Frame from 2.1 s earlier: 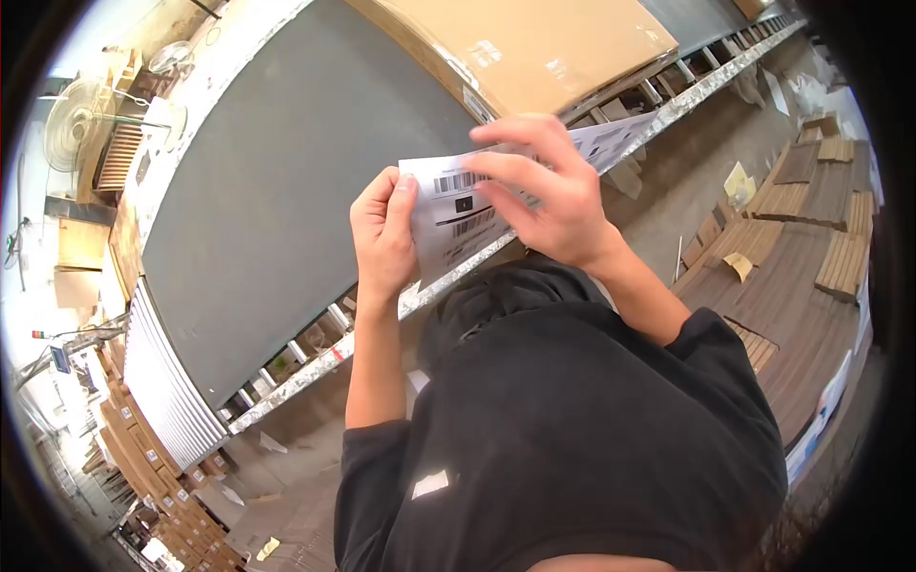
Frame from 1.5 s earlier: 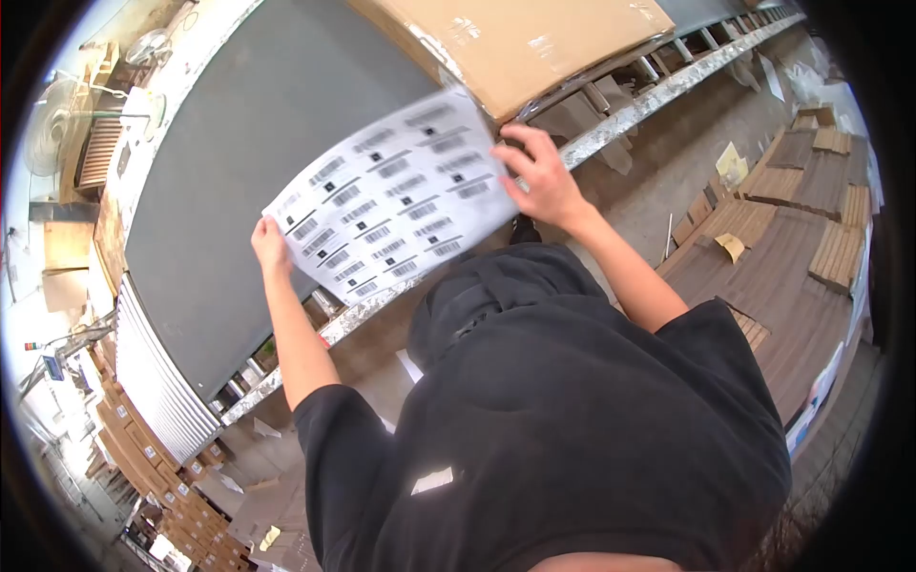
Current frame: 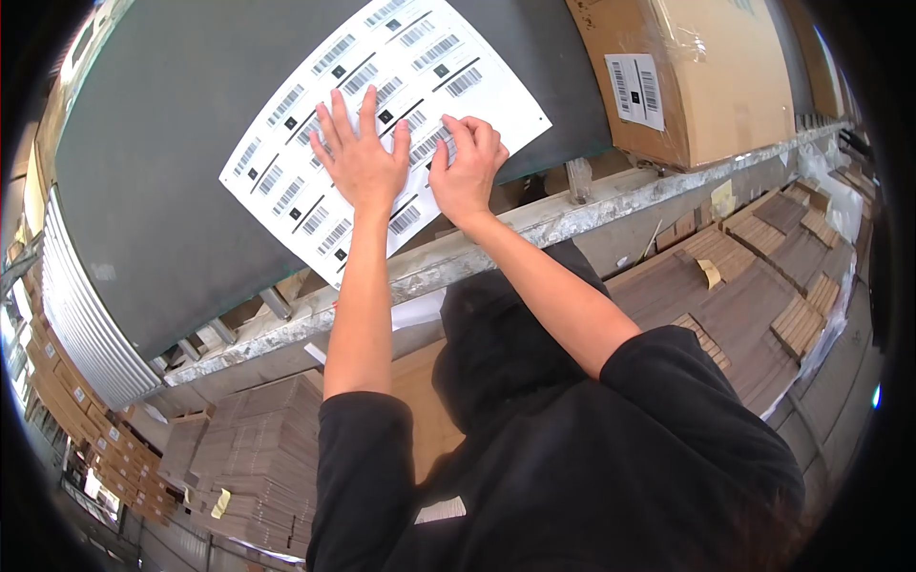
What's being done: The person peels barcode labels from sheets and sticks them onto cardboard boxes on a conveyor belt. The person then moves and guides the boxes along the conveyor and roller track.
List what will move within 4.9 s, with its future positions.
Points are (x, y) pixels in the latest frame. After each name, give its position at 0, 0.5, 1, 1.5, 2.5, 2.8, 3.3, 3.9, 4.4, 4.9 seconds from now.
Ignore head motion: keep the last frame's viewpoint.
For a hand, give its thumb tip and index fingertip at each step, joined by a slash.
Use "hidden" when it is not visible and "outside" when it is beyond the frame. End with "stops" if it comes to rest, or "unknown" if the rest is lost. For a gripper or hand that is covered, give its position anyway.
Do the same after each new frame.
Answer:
white sheet of barcode labels: (386, 129) (387, 131) (388, 128) (390, 126) (368, 146) (353, 156) (358, 149) (369, 148) (372, 143) (364, 142)
white barcode label: (438, 163) (438, 163) (438, 163) (438, 163) (422, 179) (416, 183) (420, 254) (667, 251) (692, 185) (694, 170)
right hand: (439, 147)/(445, 121) (440, 149)/(447, 121) (438, 153)/(444, 123) (437, 153)/(443, 123) (432, 154)/(438, 132) (434, 154)/(435, 143) (474, 250)/(473, 252) (683, 233)/(710, 230) (711, 169)/(717, 169) (707, 158)/(715, 161)

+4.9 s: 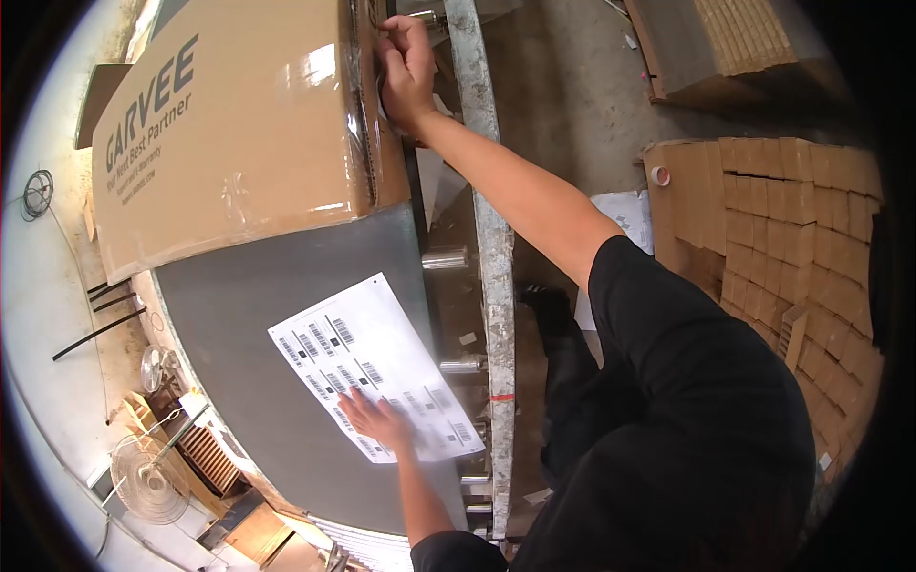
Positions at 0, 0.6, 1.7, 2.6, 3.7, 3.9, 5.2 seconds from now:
white sheet of barcode labels: (375, 375) (369, 375) (373, 382) (376, 383) (375, 382) (375, 383) (373, 397)
white barcode label: (384, 89) (378, 68) (399, 111) (381, 111) (390, 116) (386, 117) hidden
left hand: (379, 400)/(351, 391) (377, 405)/(351, 394) (377, 412)/(353, 401) (380, 411)/(355, 400) (378, 410)/(352, 401) (378, 410)/(352, 401) (430, 435)/(404, 478)
right hand: (382, 42)/(383, 28) (371, 25)/(373, 10) (406, 103)/(396, 91) (393, 115)/(394, 126) (401, 120)/(395, 121) (396, 128)/(395, 130) (406, 414)/(355, 380)

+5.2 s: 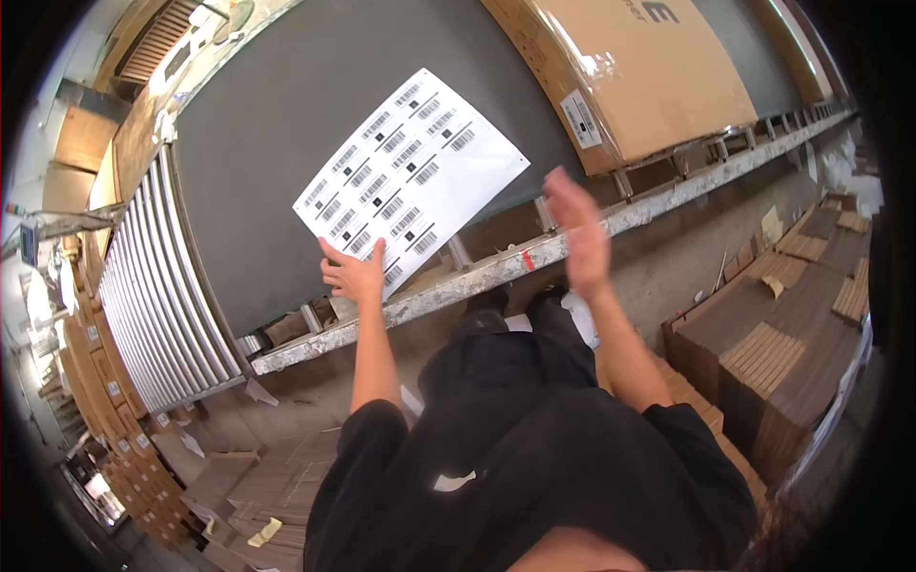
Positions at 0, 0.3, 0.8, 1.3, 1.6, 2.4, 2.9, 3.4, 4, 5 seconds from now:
white sheet of barcode labels: (405, 179) (402, 185) (471, 293) (744, 317) (756, 373) (822, 343) (847, 237) (850, 209) (837, 177) (770, 98)
white barcode label: hidden hidden hidden (734, 281) (772, 361) (835, 341) (857, 240) (858, 211) (855, 162) (802, 81)
left hand: (380, 247)/(318, 241) (362, 259)/(305, 257) (378, 355)/(390, 327) (670, 252)/(687, 220) (766, 316)/(751, 322) (827, 320)/(820, 327) (848, 229)/(845, 236) (848, 199)/(847, 205) (832, 145)/(833, 152) (734, 50)/(737, 56)
right hand: (577, 227)/(564, 179) (470, 331)/(453, 303) (503, 250)/(490, 172) (729, 262)/(745, 273) (770, 347)/(772, 358) (829, 334)/(835, 332) (851, 241)/(855, 240) (853, 211)/(858, 213) (851, 174)/(854, 174) (798, 74)/(796, 71)

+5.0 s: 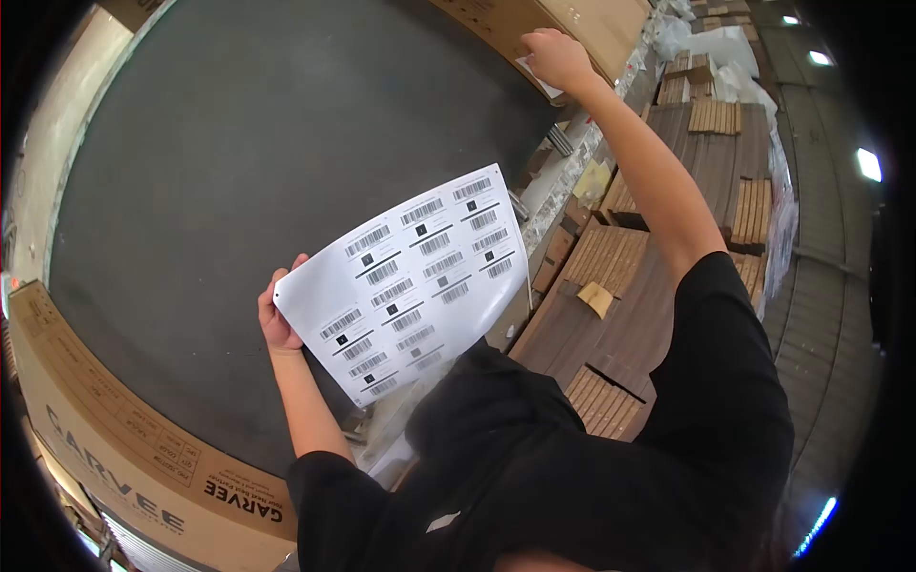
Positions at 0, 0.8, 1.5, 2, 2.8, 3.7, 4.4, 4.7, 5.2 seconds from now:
white sheet of barcode labels: (408, 283) (396, 282) (403, 283) (427, 296) (681, 310) (711, 315) (627, 306) (585, 289) (522, 320)
white barcode label: (541, 79) (527, 62) (554, 64) (532, 68) (697, 180) stops
white barcode label: (375, 257) (365, 252) (369, 259) (407, 276) (714, 292) (739, 307) (674, 277) (652, 265) (609, 128)
left hand: (270, 283)/(280, 296) (271, 283)/(282, 297) (272, 293)/(285, 304) (294, 310)/(307, 322) (711, 301)/(700, 285) (714, 285)/(706, 281) (627, 272)/(623, 267) (564, 286)/(559, 277) (465, 374)/(466, 360)
right hand: (532, 57)/(527, 48) (534, 54)/(532, 49) (487, 82)/(475, 65) (543, 119)/(539, 101) (695, 277)/(691, 271) (722, 289)/(727, 290) (652, 274)/(661, 265) (651, 255)/(639, 233) (598, 132)/(601, 115)

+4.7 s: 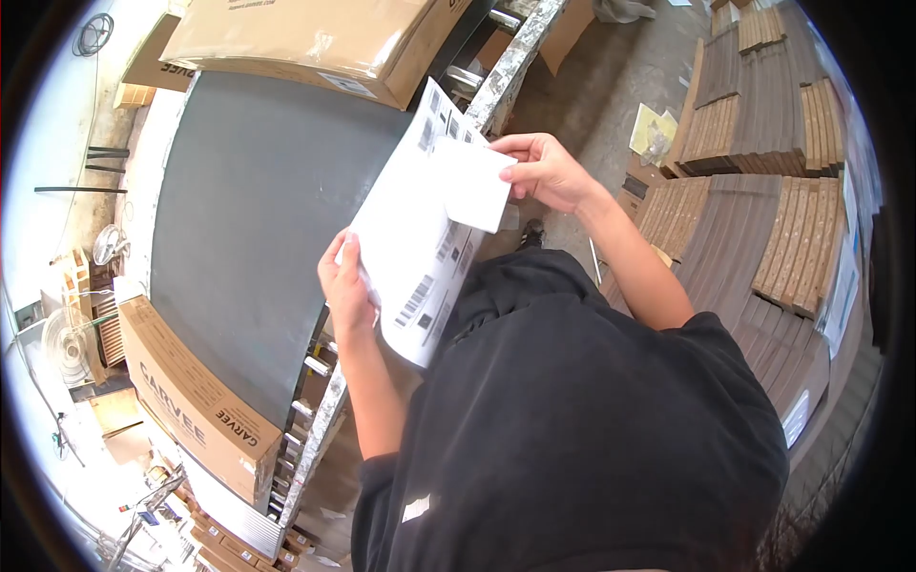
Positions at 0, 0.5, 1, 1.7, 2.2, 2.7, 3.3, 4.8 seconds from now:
white sheet of barcode labels: (418, 236) (367, 275) (359, 297) (361, 295) (456, 249) (706, 146) (720, 22) outside
white barcode label: (475, 186) (461, 52) (422, 50) (426, 48) (419, 70) (419, 70) hidden hidden
left hand: (351, 234)/(363, 228) (276, 309)/(288, 302) (273, 337)/(286, 328) (274, 348)/(286, 337) (425, 226)/(432, 224) (698, 119)/(685, 128) outside outside
right hand: (501, 174)/(482, 152) (456, 63)/(461, 44) (412, 66)/(417, 53) (428, 46)/(408, 50) (511, 190)/(450, 139) (685, 109)/(687, 70) (719, 8)/(714, 7) unknown

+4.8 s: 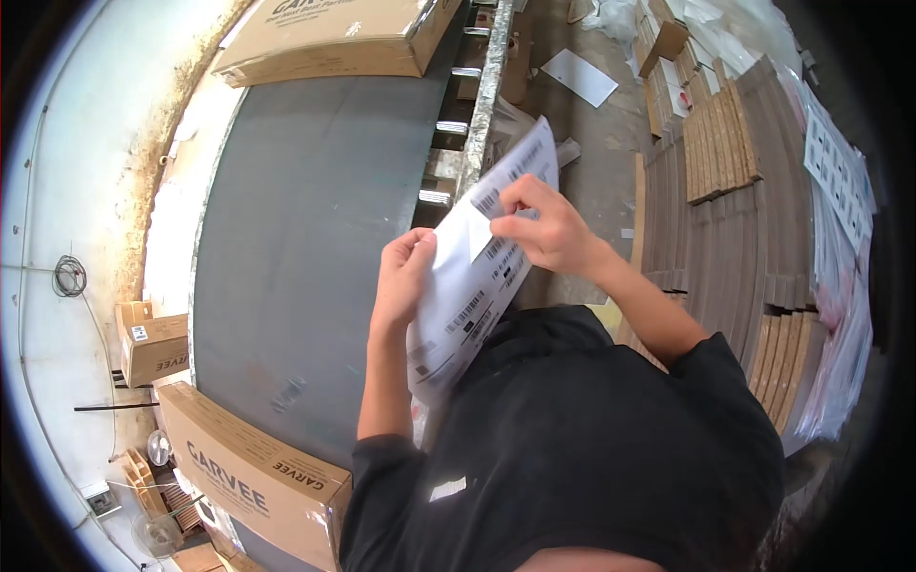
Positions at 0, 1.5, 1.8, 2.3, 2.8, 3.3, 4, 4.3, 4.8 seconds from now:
white sheet of barcode labels: (472, 279) (384, 246) (385, 250) (383, 255) (377, 235) (362, 240) (357, 263) stops
white barcode label: (482, 233) (432, 33) (426, 30) (426, 39) hidden hidden hidden hidden hidden
left hand: (431, 236)/(441, 246) (324, 280)/(335, 278) (328, 285)/(338, 284) (328, 291)/(338, 290) (347, 236)/(346, 242) (341, 230)/(338, 232) (332, 230)/(342, 229) (334, 232)/(342, 230) (337, 237)/(348, 236)
right hand: (513, 232)/(503, 232) (427, 43)/(432, 27) (407, 54)/(418, 41) (427, 33)/(422, 43) (367, 166)/(329, 130) (355, 201)/(350, 202) (345, 209)/(334, 213) (342, 213)/(330, 217) (345, 218)/(336, 222)

